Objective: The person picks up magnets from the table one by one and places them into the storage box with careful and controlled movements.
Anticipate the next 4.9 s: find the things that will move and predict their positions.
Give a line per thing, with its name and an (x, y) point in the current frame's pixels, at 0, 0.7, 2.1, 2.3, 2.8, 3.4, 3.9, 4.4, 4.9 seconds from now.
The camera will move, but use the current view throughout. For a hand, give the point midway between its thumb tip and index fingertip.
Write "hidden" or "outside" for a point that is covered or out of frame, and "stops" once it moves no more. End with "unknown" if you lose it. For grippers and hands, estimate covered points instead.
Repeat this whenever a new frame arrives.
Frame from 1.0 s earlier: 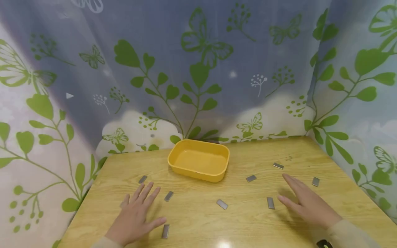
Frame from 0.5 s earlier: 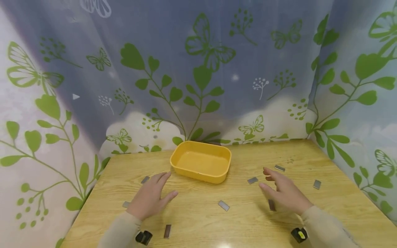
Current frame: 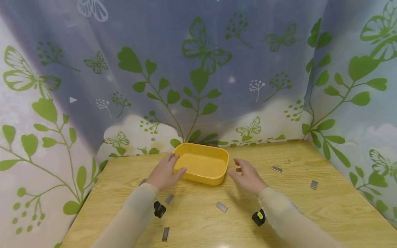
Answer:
yellow plastic storage box: (201, 164) (200, 164) (204, 170) (205, 171) (207, 173) stops
left hand: (183, 160) (174, 155) (179, 170) (180, 172) (182, 175) (182, 175) (180, 174) stops
right hand: (230, 162) (223, 160) (230, 160) (232, 161) (233, 163) (234, 164) (234, 162) (237, 164) (237, 167)

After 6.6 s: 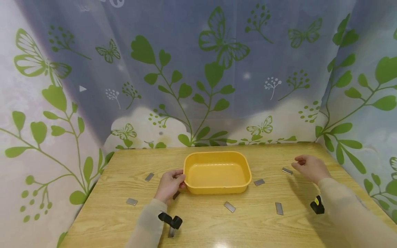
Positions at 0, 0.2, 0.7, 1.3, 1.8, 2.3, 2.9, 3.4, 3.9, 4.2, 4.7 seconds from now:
right hand: (288, 160) (288, 160) (286, 163) (283, 166) stops

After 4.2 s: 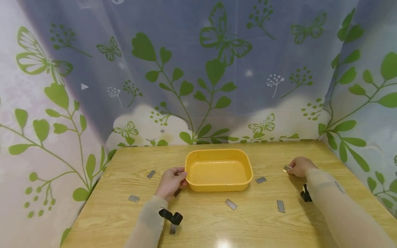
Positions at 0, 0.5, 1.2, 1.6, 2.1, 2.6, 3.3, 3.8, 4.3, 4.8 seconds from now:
flat silver rectangular magnet: (288, 167) (288, 166) (289, 167) (288, 168) (283, 167) (268, 155) (245, 150) (224, 146) (208, 155) (202, 160)
right hand: (285, 169) (286, 166) (284, 167) (283, 168) (278, 165) (264, 157) (242, 151) (222, 148) (207, 156) (205, 159)

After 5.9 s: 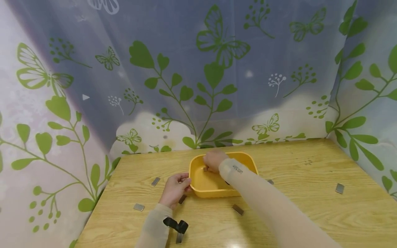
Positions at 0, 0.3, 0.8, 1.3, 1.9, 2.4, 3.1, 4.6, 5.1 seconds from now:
right hand: (208, 167) (208, 166) (212, 163) (225, 153) (264, 150) (300, 150) (329, 166) (327, 185) (329, 184)

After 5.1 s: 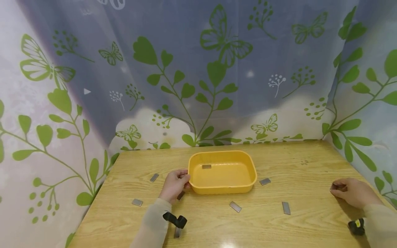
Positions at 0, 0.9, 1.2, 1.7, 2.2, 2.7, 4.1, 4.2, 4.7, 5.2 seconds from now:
flat silver rectangular magnet: (333, 187) (330, 186) (322, 184) (310, 178) (304, 175) (304, 175) (304, 175) (304, 174) (302, 174) (300, 173)
right hand: (324, 184) (318, 183) (312, 181) (302, 177) (296, 175) (296, 175) (298, 174) (297, 172) stops

